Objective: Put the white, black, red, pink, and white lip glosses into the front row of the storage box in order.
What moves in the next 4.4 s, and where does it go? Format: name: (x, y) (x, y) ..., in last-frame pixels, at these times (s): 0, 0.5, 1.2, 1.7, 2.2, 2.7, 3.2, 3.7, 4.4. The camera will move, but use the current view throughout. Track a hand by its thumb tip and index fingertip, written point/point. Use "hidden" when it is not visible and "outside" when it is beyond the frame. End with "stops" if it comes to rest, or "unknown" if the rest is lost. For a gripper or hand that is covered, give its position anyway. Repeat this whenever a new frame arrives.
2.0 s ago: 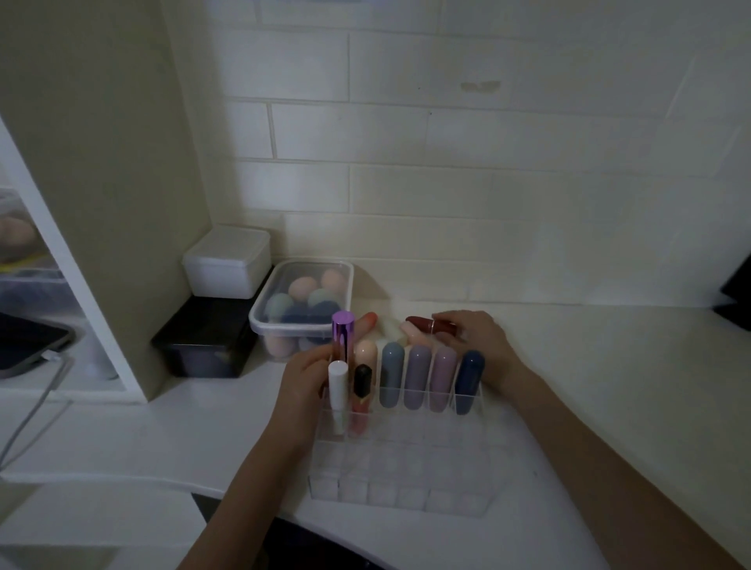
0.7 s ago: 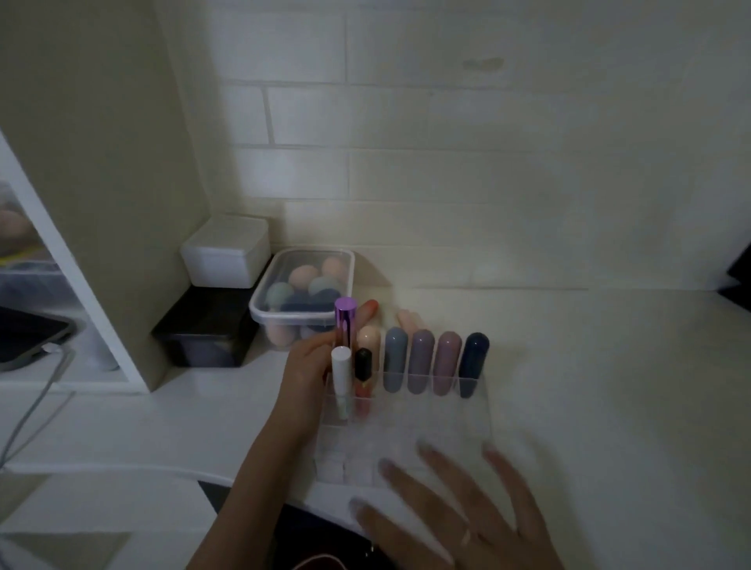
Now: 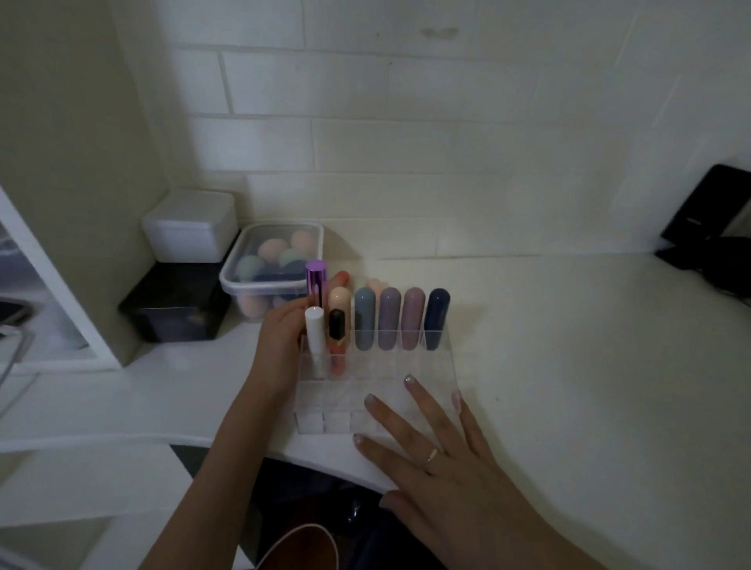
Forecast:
dark red lip gloss: hidden hidden outside outside (411, 351) (379, 309) (366, 340) (355, 344) (355, 344)
left hand: (318, 301)/(345, 294) (308, 311)/(335, 310) outside outside (295, 390)/(300, 382) (327, 298)/(352, 298) (327, 299)/(354, 298) (320, 305)/(348, 287) (299, 315)/(325, 307)
right hand: (385, 504)/(362, 437) (385, 485)/(358, 438) outside outside (425, 350)/(426, 326) (390, 305)/(387, 280) (368, 318)/(359, 302) (360, 281)/(362, 284) (333, 279)/(327, 286)

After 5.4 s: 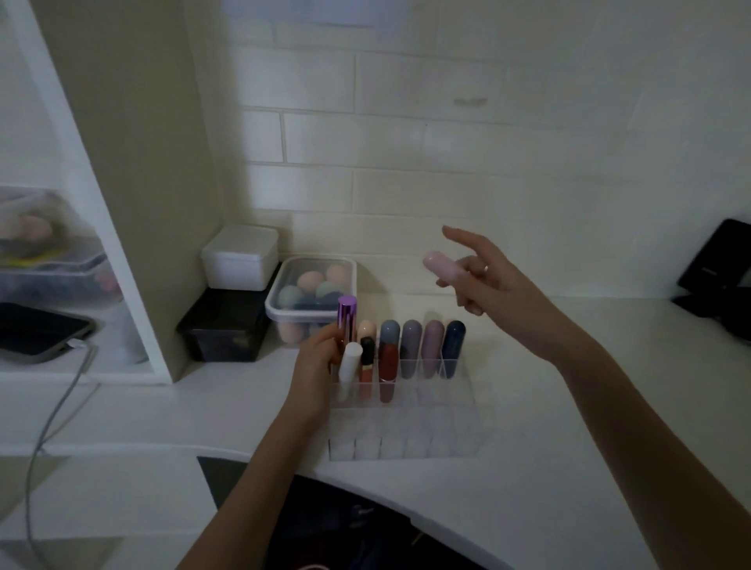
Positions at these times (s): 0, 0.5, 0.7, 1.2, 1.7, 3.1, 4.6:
coral pink gradient lip gloss: (449, 270) (429, 320) (419, 345) (412, 371) (419, 372) stops
pale pink lip gloss: hidden (481, 376) (481, 376) hidden hidden hidden (483, 326)
left hand: (342, 336)/(363, 345) (344, 337)/(362, 339) (345, 338)/(360, 338) (341, 334)/(361, 336) (358, 331)/(379, 341) (351, 323)/(380, 339) (358, 325)/(381, 342)
right hand: (440, 263)/(434, 236) (434, 319)/(433, 299) (425, 339)/(419, 328) (408, 364)/(404, 352) (588, 391)/(614, 367) (533, 324)/(536, 312) (483, 311)/(482, 294)

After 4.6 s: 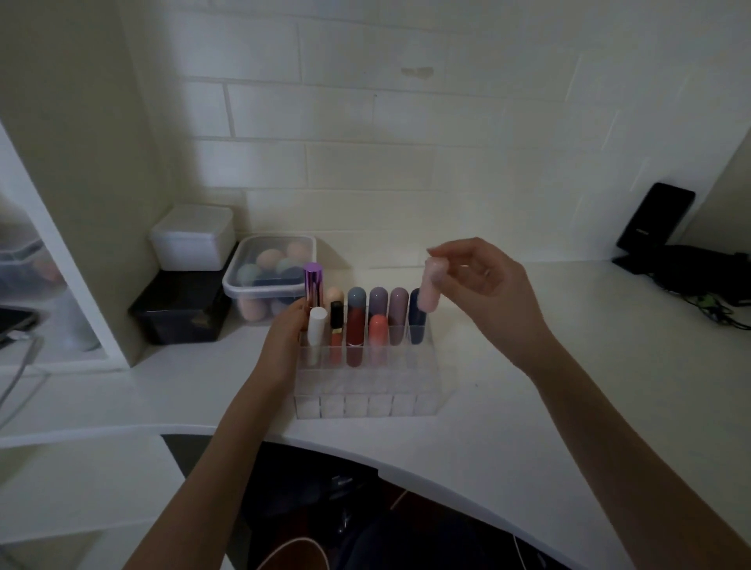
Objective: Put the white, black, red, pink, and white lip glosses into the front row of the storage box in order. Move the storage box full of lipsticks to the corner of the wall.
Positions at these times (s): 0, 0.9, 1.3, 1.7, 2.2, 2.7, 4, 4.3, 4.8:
clear plastic lipstick organizer: (366, 374) (366, 373) (369, 373) (367, 376) (366, 374) (365, 374) (368, 371) (368, 372) (397, 330)
pale pink lip gloss: (431, 284) (400, 340) stops
rounded white lip gloss: hidden hidden hidden hidden (440, 283) (456, 288) (422, 339) (400, 238) (400, 238)
left hand: (316, 295)/(339, 310) (313, 298)/(337, 309) (314, 296)/(334, 306) (314, 297)/(336, 308) (315, 299)/(334, 311) (314, 299)/(338, 310) (319, 322)/(330, 301) (324, 378)/(315, 304) (374, 364)/(356, 287)
right hand: (432, 271)/(430, 256) (461, 264)/(441, 252) (398, 295)/(384, 316) (401, 333)/(401, 307) (432, 274)/(418, 256) (448, 294)/(435, 268) (422, 301)/(437, 312) (421, 379)/(422, 360) (448, 332)/(443, 332)

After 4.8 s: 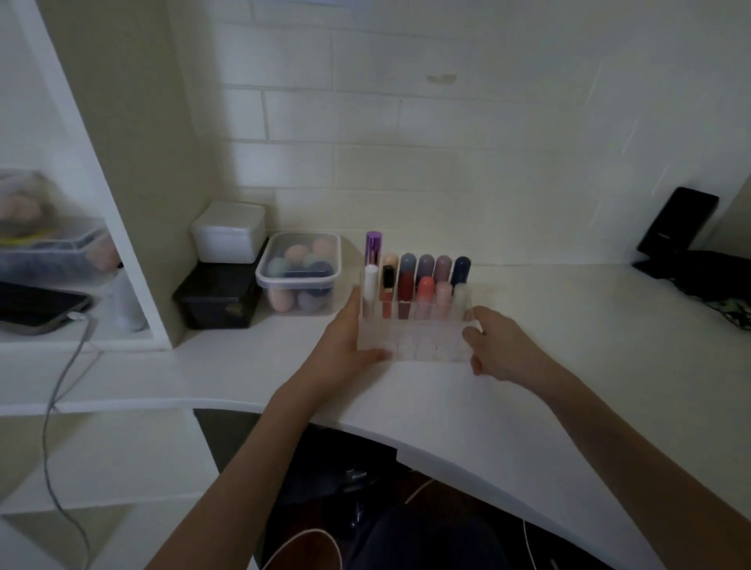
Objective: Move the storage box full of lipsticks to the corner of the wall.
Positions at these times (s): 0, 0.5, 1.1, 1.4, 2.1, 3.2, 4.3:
clear plastic lipstick organizer: (417, 323) (404, 260) (388, 269) stops
dark red lip gloss: (405, 294) (405, 294) (405, 294) (405, 294) (405, 294) (405, 294) (378, 239)
orange lip gloss with black cap: (387, 289) (387, 289) (387, 289) (387, 289) (367, 237) stops
left hand: (395, 353)/(379, 281) (383, 275)/(362, 234) (379, 304)/(355, 268) (387, 283)/(396, 257) (397, 301)/(412, 301) (391, 294)/(413, 287) (393, 294)/(411, 286)
right hand: (466, 326)/(461, 327) (438, 258)/(437, 254) (425, 265)/(422, 264) (415, 215)/(420, 216) (364, 231)/(366, 224) (361, 229)/(369, 223) (383, 231)/(384, 223)

